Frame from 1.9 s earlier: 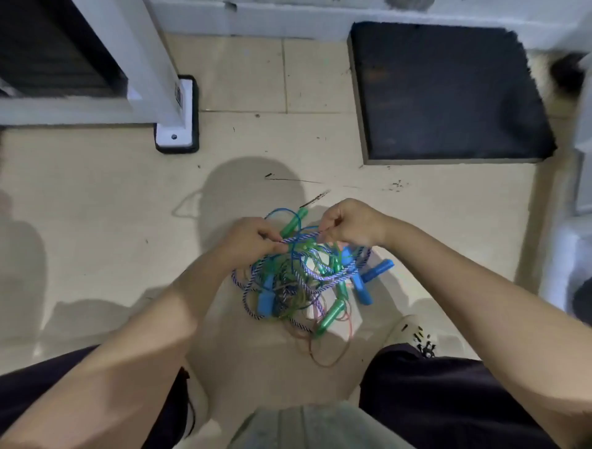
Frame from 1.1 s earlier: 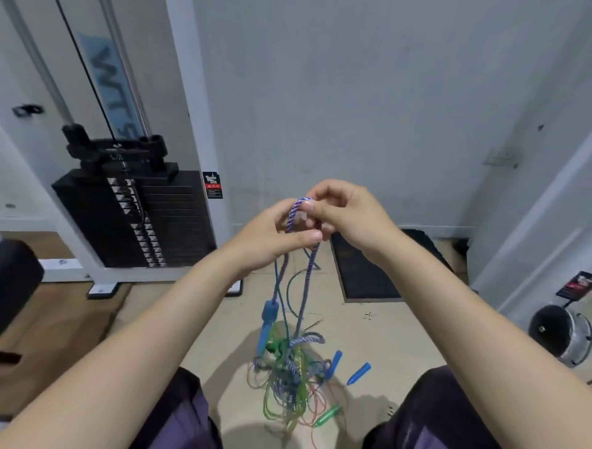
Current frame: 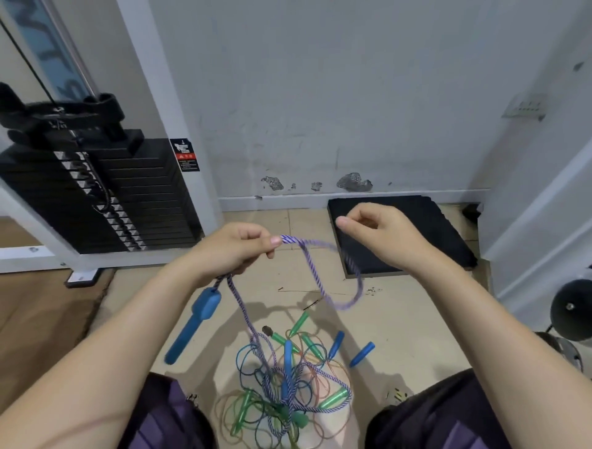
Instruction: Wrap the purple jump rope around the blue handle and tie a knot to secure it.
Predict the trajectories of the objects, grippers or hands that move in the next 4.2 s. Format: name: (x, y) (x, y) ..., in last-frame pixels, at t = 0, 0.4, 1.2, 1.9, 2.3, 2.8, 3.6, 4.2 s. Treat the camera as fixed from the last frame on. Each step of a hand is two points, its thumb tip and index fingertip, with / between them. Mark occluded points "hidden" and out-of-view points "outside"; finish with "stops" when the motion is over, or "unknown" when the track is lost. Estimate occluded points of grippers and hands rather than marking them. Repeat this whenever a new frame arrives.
purple jump rope with blue handles: (248, 310) (282, 302) (260, 310) (285, 314) (278, 310) (276, 314) (279, 308) (283, 299)
left hand: (283, 238)/(271, 255) (293, 263)/(294, 268) (299, 268)/(298, 280) (277, 246)/(268, 264) (280, 249)/(273, 268) (278, 237)/(273, 259) (284, 237)/(275, 257) (271, 223)/(276, 240)
right hand: (337, 223)/(348, 233) (297, 249)/(309, 265) (297, 249)/(301, 255) (300, 248)/(306, 247) (295, 254)/(300, 249) (299, 246)/(302, 249) (298, 234)/(311, 250) (325, 213)/(335, 237)

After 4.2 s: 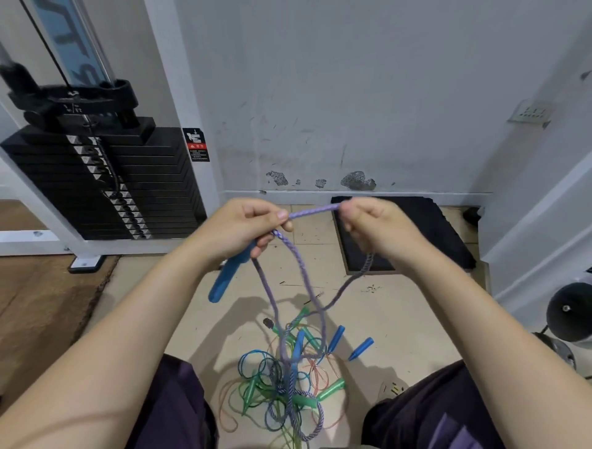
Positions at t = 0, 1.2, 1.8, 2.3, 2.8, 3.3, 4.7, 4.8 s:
purple jump rope with blue handles: (296, 287) (292, 283) (291, 280) (300, 279) (297, 293) (293, 300) (288, 300) (280, 300)
tangle of green, blue and red jump ropes: (285, 384) (285, 384) (285, 384) (285, 384) (285, 384) (285, 384) (286, 368) (285, 363)
left hand: (287, 213)/(291, 230) (277, 214)/(279, 215) (275, 208)/(277, 207) (287, 213)/(289, 213) (302, 227)/(304, 228) (297, 229)/(297, 229) (294, 229)/(297, 235) (288, 227)/(289, 244)
right hand: (339, 205)/(348, 229) (354, 201)/(364, 224) (354, 199)/(353, 217) (323, 215)/(322, 228) (299, 243)/(301, 257) (307, 236)/(309, 248) (303, 236)/(320, 260) (329, 210)/(339, 237)

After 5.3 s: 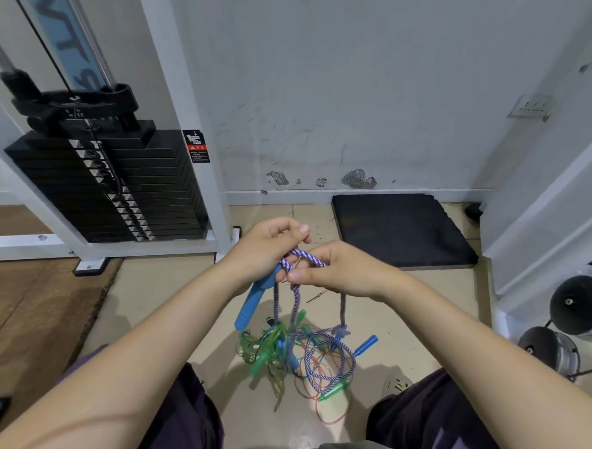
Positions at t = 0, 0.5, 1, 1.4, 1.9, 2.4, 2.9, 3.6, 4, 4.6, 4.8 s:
purple jump rope with blue handles: (294, 301) (297, 302) (303, 289) (293, 285) (299, 277) (313, 281) (286, 263) (304, 266) (309, 268) (299, 273) (304, 267)
tangle of green, blue and red jump ropes: (282, 354) (290, 358) (284, 355) (293, 360) (304, 342) (308, 340) (306, 318) (310, 317) (312, 318) (305, 318) (308, 317)
left hand: (306, 226)/(307, 243) (309, 223)/(304, 244) (303, 263)/(293, 259) (300, 252)/(293, 250) (299, 221)/(298, 226) (320, 264)/(310, 261) (304, 229)/(299, 228) (305, 253)/(291, 254) (316, 264)/(301, 259) (306, 254)/(302, 250) (296, 247)/(291, 242)
right hand: (287, 273)/(280, 277) (293, 269)/(297, 278) (324, 223)/(342, 249) (319, 237)/(331, 222) (311, 259)/(310, 265) (330, 213)/(322, 217) (317, 252)/(310, 256) (352, 210)/(346, 218) (353, 202)/(342, 210) (325, 254)/(332, 252) (345, 249)/(369, 236)

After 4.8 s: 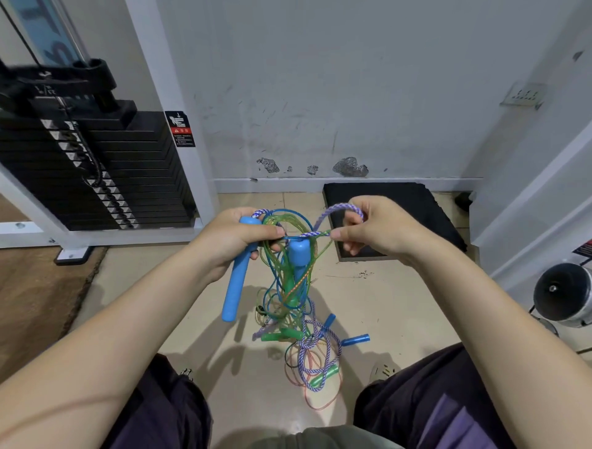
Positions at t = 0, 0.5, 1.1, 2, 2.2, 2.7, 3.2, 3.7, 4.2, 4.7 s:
tangle of green, blue and red jump ropes: (294, 305) (294, 309) (294, 316) (294, 312) (296, 317) (285, 322) (287, 319) (296, 317) (283, 315) (290, 322)
left hand: (283, 234)/(278, 229) (296, 246)/(287, 242) (303, 241)/(299, 245) (310, 251)/(297, 238) (315, 257)/(300, 241) (307, 248)/(289, 232) (302, 237)/(291, 227) (303, 243)/(304, 239) (296, 234)/(288, 227) (298, 237)/(297, 223)
right hand: (334, 237)/(358, 222) (326, 226)/(349, 217) (324, 220)/(338, 210) (323, 199)/(315, 202) (321, 198)/(313, 200) (312, 226)/(316, 215) (309, 240)/(317, 221) (310, 231)/(314, 222) (334, 201)/(325, 196) (313, 212)/(308, 223)

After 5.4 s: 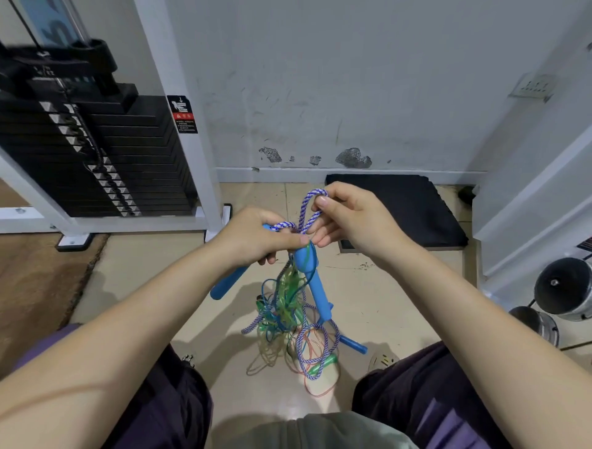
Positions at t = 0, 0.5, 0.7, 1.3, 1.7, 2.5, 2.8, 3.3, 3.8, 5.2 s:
purple jump rope with blue handles: (302, 257) (295, 246) (294, 244) (291, 244) (289, 245) (282, 278) (282, 262) (303, 248) (320, 223) (285, 201)
tangle of green, blue and red jump ropes: (289, 319) (289, 320) (288, 318) (289, 314) (286, 318) (287, 341) stops
left hand: (309, 239)/(292, 246) (311, 243)/(311, 232) (312, 234)/(310, 226) (307, 213)/(311, 223) (293, 212)/(292, 222) (312, 265)/(314, 239) (299, 257)/(290, 236) (313, 252)/(304, 236) (311, 234)/(306, 247) (299, 215)/(289, 222)
right hand: (321, 199)/(315, 210) (331, 181)/(326, 193) (314, 203)/(313, 201) (313, 215)/(313, 213) (307, 229)/(315, 229) (311, 205)/(309, 198) (299, 225)/(308, 244) (320, 192)/(320, 202) (350, 178)/(351, 182) (296, 221)/(292, 236)

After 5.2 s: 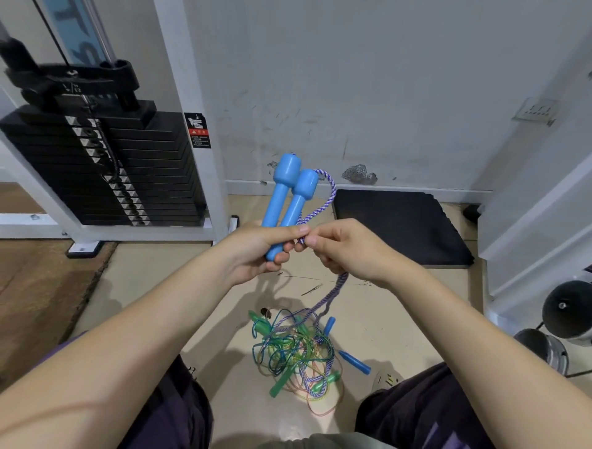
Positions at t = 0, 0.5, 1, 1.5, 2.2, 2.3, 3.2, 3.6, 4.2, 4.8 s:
purple jump rope with blue handles: (296, 218) (255, 196) (301, 205) (284, 208) (268, 195) (272, 200) (309, 229) (321, 244) (321, 231) (304, 215)
left hand: (310, 231)/(299, 237) (264, 190)/(253, 198) (314, 230)/(320, 222) (298, 214)/(294, 216) (249, 201)/(244, 202) (249, 205)/(242, 206) (305, 252)/(298, 254) (314, 272)/(307, 273) (309, 236)/(301, 251) (284, 214)/(279, 226)
right hand: (306, 237)/(303, 252) (322, 229)/(321, 241) (331, 186)/(318, 199) (324, 216)/(317, 212) (329, 252)/(346, 254) (350, 221)/(363, 225) (320, 210)/(332, 183) (323, 197)/(327, 209) (342, 186)/(338, 196) (317, 245)/(329, 254)

